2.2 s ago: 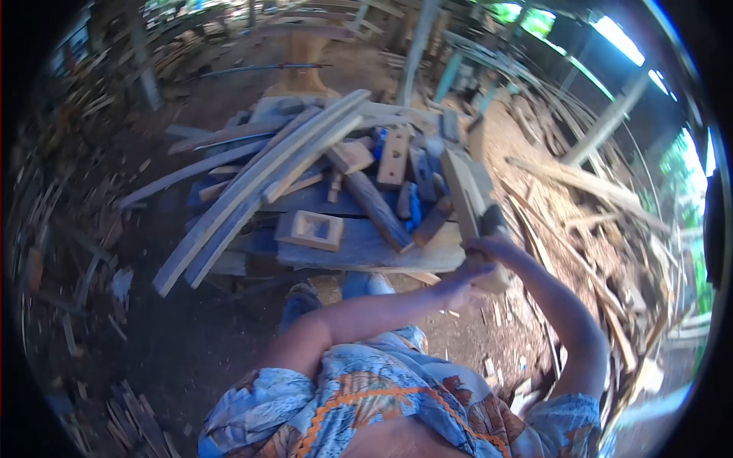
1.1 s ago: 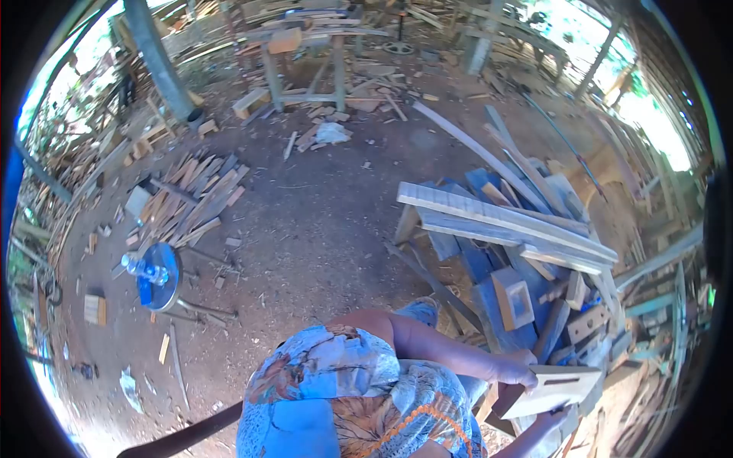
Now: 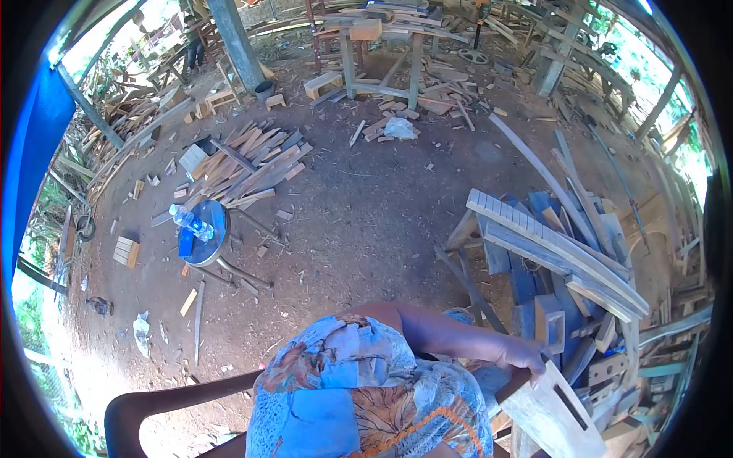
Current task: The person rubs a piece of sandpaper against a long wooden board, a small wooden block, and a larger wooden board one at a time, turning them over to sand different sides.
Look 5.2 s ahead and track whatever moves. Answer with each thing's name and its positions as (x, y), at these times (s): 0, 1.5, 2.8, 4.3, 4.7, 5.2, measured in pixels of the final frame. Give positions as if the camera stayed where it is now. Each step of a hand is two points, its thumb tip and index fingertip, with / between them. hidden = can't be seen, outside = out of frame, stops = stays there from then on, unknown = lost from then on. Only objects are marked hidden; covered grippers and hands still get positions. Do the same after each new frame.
long wooden board with a slot: (554, 419) (538, 417) (537, 419) (542, 417) (549, 416) (546, 411)
dark folded sandpaper: hidden (518, 453) (550, 444) outside (542, 411) outside
left hand: (533, 385)/(547, 380) (540, 362)/(539, 365) (557, 345)/(548, 358) (557, 351)/(547, 368) (559, 350)/(550, 365) (557, 349)/(548, 361)
right hand: (561, 420)/(555, 411) outside/(533, 445) (541, 440)/(552, 443) outside (527, 414)/(551, 406) (546, 456)/(546, 457)

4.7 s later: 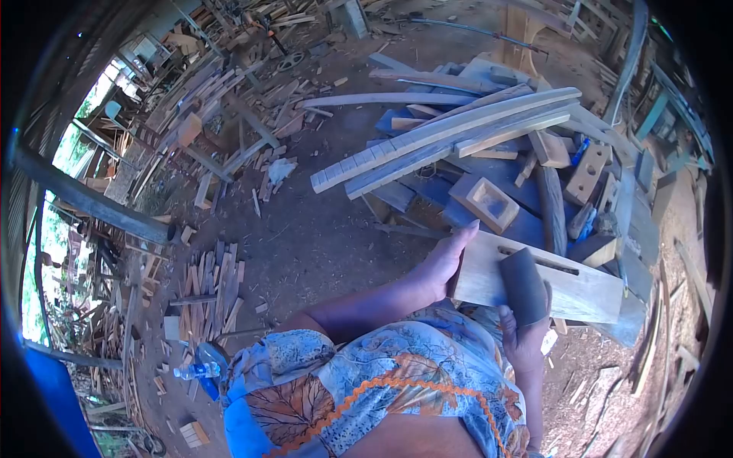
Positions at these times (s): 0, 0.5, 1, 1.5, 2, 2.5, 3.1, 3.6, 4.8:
dark folded sandpaper: (523, 285) (619, 299) (585, 285) (579, 284) (627, 304) (565, 286) (564, 284) (639, 305) (612, 319)
left hand: (473, 222)/(492, 237) (472, 222)/(489, 236) (473, 222)/(491, 237) (477, 222)/(491, 238) (484, 242)/(492, 244) (486, 254)/(490, 246) (497, 273)/(505, 242) (494, 287)/(511, 247) (487, 254)/(492, 240)
right hand: (508, 303)/(529, 272) (609, 297)/(613, 294) (576, 295)/(585, 281) (566, 293)/(577, 279) (621, 302)/(624, 299) (554, 300)/(567, 280) (540, 301)/(571, 276) (628, 305)/(625, 312) (602, 320)/(607, 318)

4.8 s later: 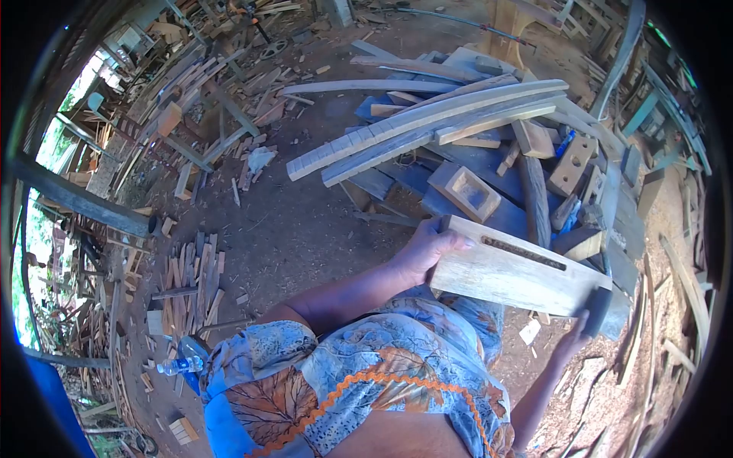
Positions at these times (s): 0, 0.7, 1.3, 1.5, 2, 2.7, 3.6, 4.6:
long wooden board with a slot: (520, 270) (550, 281) (531, 272) (529, 272) (518, 268) (517, 262) (519, 270) (529, 282)
dark folded sandpaper: (597, 311) (630, 305) (621, 294) (545, 266) (613, 275) (627, 284) (627, 285) (608, 311)
left hand: (468, 243)/(472, 230) (493, 289)/(512, 239) (470, 280)/(490, 242) (462, 283)/(481, 243) (460, 278)/(475, 239) (443, 260)/(448, 233) (435, 226)/(449, 242) (455, 236)/(465, 215)
right hand: (586, 312)/(591, 310) (637, 311)/(633, 298) (613, 291)/(618, 288) (524, 280)/(542, 252) (603, 282)/(610, 277) (617, 276)/(617, 284) (617, 280)/(620, 280) (602, 307)/(610, 306)

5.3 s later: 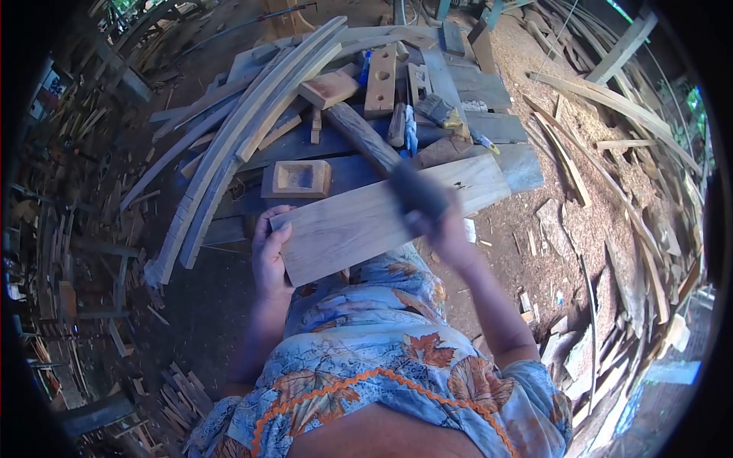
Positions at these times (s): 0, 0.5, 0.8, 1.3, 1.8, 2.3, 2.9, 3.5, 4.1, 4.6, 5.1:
long wooden board with a slot: (389, 215) (399, 215) (394, 215) (398, 217) (400, 222) (417, 232) (505, 129) (504, 119) (503, 118) (497, 110) (497, 110)
dark folded sandpaper: (418, 192) (389, 201) (407, 195) (476, 244) hidden hidden (455, 235) (554, 200) (562, 176) (566, 167) (510, 131)
left hand: (284, 227)/(285, 211) (283, 223)/(287, 208) (280, 224)/(286, 210) (280, 221)/(291, 208) (276, 214)/(309, 214) (377, 268)/(397, 243) (514, 134)/(512, 139) (517, 139)/(508, 137) (531, 156)/(515, 156) (478, 207)/(470, 215) (366, 218)/(370, 204)
right hand: (410, 217)/(419, 184) (379, 232)/(391, 186) (402, 225)/(410, 185) (484, 243)/(470, 244) (428, 249)/(399, 252) (441, 261)/(418, 258) (460, 244)/(448, 243) (558, 206)/(547, 198) (565, 175)/(555, 172) (559, 163)/(559, 161) (499, 140)/(514, 136)

